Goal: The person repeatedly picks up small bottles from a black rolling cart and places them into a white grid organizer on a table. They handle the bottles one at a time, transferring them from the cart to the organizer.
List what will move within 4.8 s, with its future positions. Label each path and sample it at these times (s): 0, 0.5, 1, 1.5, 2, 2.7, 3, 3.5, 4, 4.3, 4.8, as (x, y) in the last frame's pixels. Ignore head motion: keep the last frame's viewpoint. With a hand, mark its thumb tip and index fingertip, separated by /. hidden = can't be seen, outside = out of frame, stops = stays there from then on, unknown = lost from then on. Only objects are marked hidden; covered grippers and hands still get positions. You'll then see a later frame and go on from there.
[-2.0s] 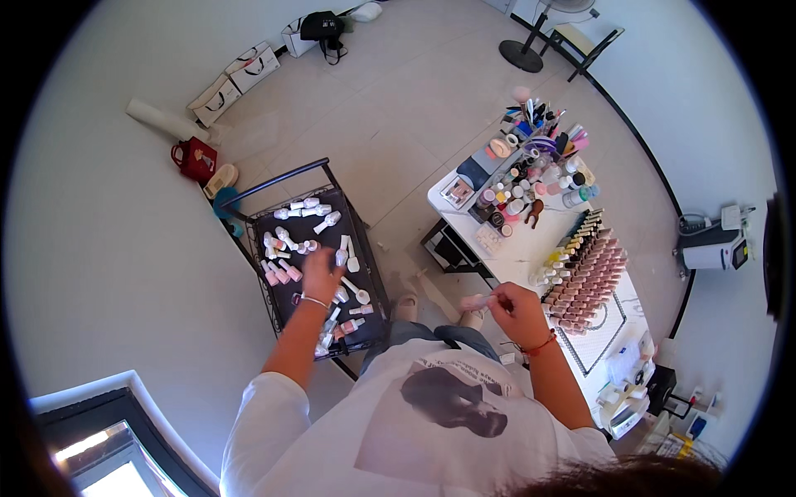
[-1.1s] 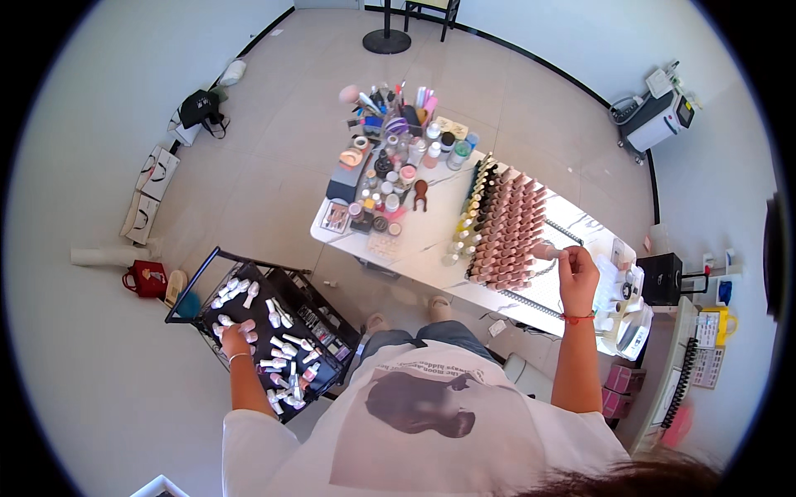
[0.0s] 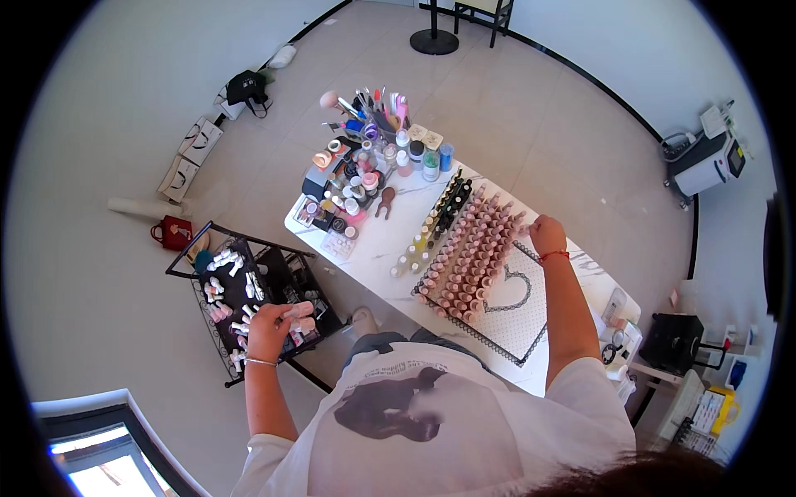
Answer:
pink nail polish bottle: (300, 309) (312, 315) (344, 311) (418, 316) (516, 264) (525, 242) (524, 241) (524, 247) hidden hidden hidden
pink nail polish bottle: (302, 326) (314, 331) (343, 326) (357, 323) (372, 319) (325, 325) (324, 328) (332, 321) (406, 303) (435, 301) (521, 254)
left hand: (288, 321)/(289, 308) (298, 326)/(301, 313) (328, 322)/(334, 306) (399, 325)/(416, 314) (374, 316)/(375, 276) (317, 324)/(310, 287) (316, 327)/(308, 291) (325, 321)/(318, 286) (395, 312)/(404, 278) (410, 328)/(413, 286) (312, 304)/(303, 275)
right hand: (534, 225)/(537, 225) (532, 224)/(536, 222) (517, 219)/(521, 210) (416, 326)/(414, 306) (504, 272)/(512, 256) (515, 241)/(528, 239) (514, 240)/(527, 238) (521, 245)/(531, 246) (416, 321)/(419, 300) (443, 314)/(447, 294) (512, 255)/(526, 251)

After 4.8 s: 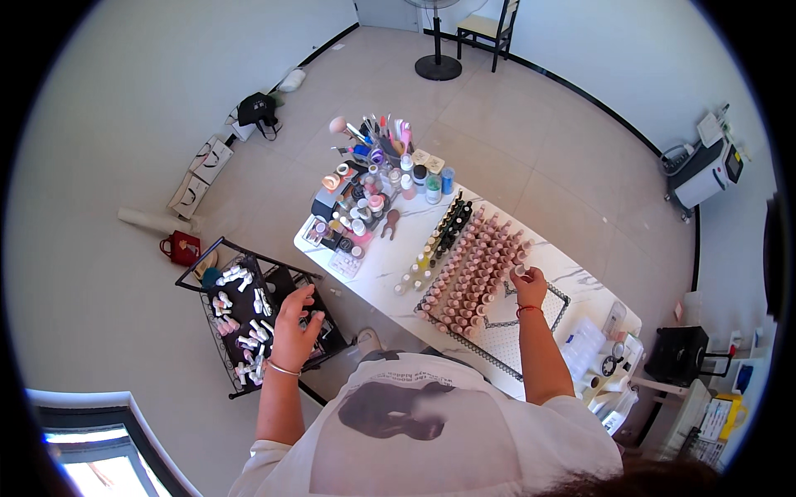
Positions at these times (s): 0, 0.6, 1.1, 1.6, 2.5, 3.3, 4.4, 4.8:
pink polish bottle with white cap: (233, 323) (233, 323) (233, 323) (233, 323) (233, 323) (233, 323) (232, 321) (258, 326)
left hand: (319, 317)/(312, 288) (306, 329)/(297, 303) (300, 329)/(290, 302) (295, 341)/(289, 324) (243, 371)/(244, 370) (255, 365)/(253, 361) (250, 327)/(248, 319) (269, 337)/(273, 328)
right hand: (512, 273)/(525, 269) (511, 269)/(523, 267) (513, 270)/(526, 265) (541, 270)/(551, 261) (371, 326)/(370, 321) (374, 335)/(375, 331) (411, 361)/(414, 362) (295, 327)/(298, 323)

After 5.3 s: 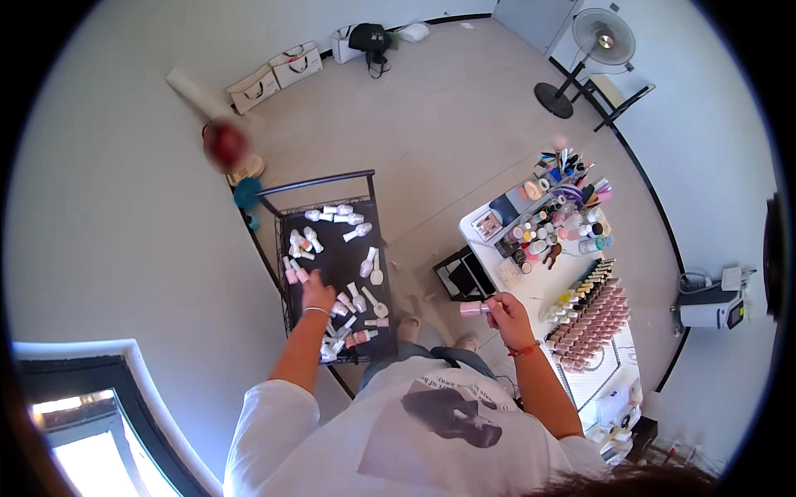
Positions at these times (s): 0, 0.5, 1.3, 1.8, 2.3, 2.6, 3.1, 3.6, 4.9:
pink polish bottle with white cap: (475, 308) (525, 324) (634, 363) (613, 345) (607, 341) (599, 337) (600, 332) (602, 334) hidden
pink polish bottle with white cap: (300, 272) (299, 266) (416, 265) (530, 322) (526, 344) (530, 347) (523, 350) (522, 348) (610, 356)
left hand: (331, 288)/(321, 271) (314, 277)/(307, 268) (419, 265)/(411, 252) (522, 324)/(515, 312) (518, 344)/(511, 336) (522, 345)/(515, 339) (517, 349)/(510, 340) (515, 349)/(508, 336) (530, 366)/(536, 323)
right hand: (491, 304)/(488, 307) (535, 322)/(531, 326) (630, 362)/(634, 363) (606, 346)/(610, 341) (596, 341)/(605, 335) (585, 337)/(590, 333) (585, 333)/(590, 330) (589, 335)/(592, 333) (602, 352)/(605, 350)

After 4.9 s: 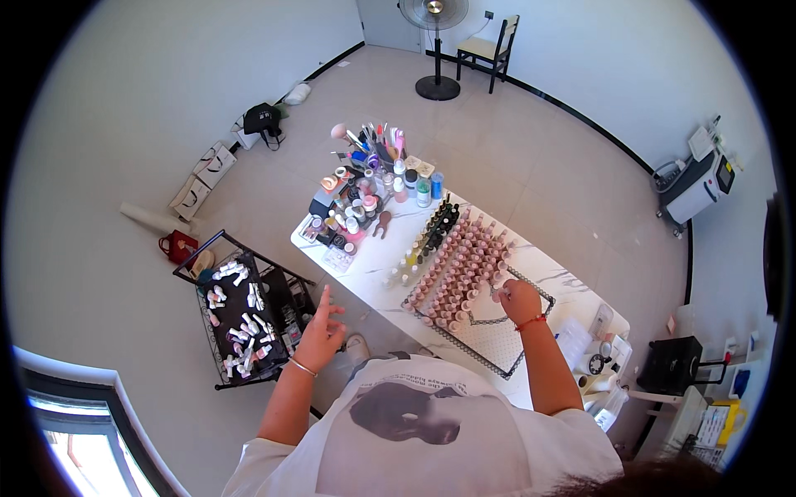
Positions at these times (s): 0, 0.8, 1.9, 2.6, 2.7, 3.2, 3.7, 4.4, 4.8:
pink polish bottle with white cap: (213, 318) (213, 318) (213, 318) (213, 318) (213, 318) (217, 321) (244, 320) (301, 312) (314, 317)
pale nail polish bottle: hidden hidden hidden hidden hidden hidden (207, 357) (233, 361) (238, 365)
left hand: (345, 331)/(326, 288) (336, 345)/(324, 310) (238, 349)/(232, 342) (235, 333)/(231, 322) (236, 332)/(233, 323) (235, 332)/(229, 327) (267, 353)/(268, 335) (237, 366)/(238, 366) (242, 375)/(241, 371)
right hand: (501, 294)/(506, 291) (498, 288)/(500, 283) (389, 318)/(397, 316) (377, 342)/(387, 342) (375, 341)/(384, 341) (350, 323)/(356, 321) (265, 318)/(271, 313) (325, 301)/(330, 305) (338, 307)/(343, 312)

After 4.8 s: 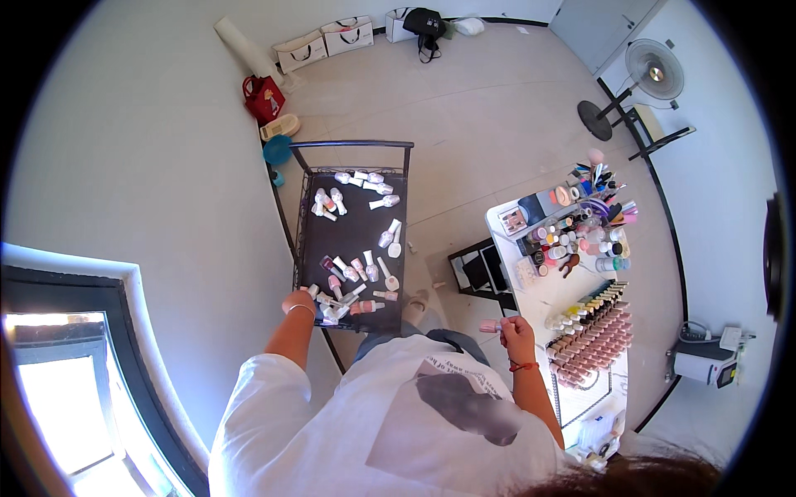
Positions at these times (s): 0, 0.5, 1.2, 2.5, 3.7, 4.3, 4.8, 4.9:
pink polish bottle with white cap: (493, 327) (505, 332) (622, 376) (597, 371) hidden hidden hidden hidden
pale nail polish bottle: (311, 293) (306, 291) (322, 241) (446, 325) (582, 408) (606, 395) (598, 396) (598, 398)
left hand: (307, 304)/(304, 296) (305, 296)/(301, 290) (320, 244)/(307, 245) (441, 320)/(434, 317) (570, 411)/(578, 398) (496, 376)/(496, 365) (424, 348)/(419, 338) (406, 336)/(402, 329)
right hand: (503, 319)/(502, 324) (511, 327)/(509, 332) (614, 374)/(617, 371) (591, 369)/(594, 365) (561, 411)/(570, 397) (601, 390)/(607, 390) (598, 395)/(603, 397) (598, 398)/(603, 401)

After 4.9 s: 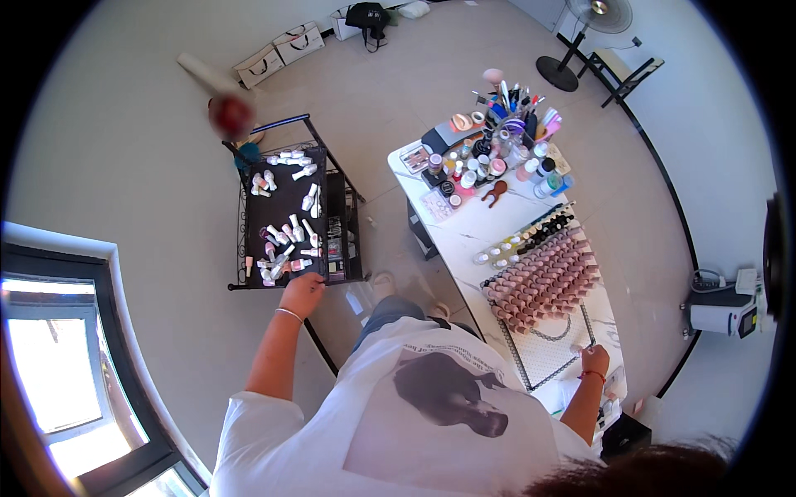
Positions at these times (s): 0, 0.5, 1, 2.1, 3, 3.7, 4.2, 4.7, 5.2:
pale nail polish bottle: (580, 349) (580, 349) (580, 348) (580, 348) (580, 348) (580, 348) (574, 351) (540, 332) (546, 330)
pale nail polish bottle: hidden (290, 239) (285, 233) (368, 244) (549, 335) (550, 323) hidden hidden hidden
left hand: (321, 286)/(319, 281) (259, 262)/(261, 262) (291, 234)/(288, 224) (361, 252)/(361, 235) (430, 253)/(440, 215) (423, 258)/(434, 228) (417, 254)/(428, 225) (404, 258)/(414, 232) (381, 257)/(386, 237)
right hand: (582, 350)/(589, 353) (566, 315)/(578, 307) (432, 303)/(435, 296) (386, 277)/(396, 258) (546, 334)/(554, 335) (545, 325)/(557, 326) (573, 352)/(580, 354) (542, 337)/(551, 337) (539, 333)/(549, 330)

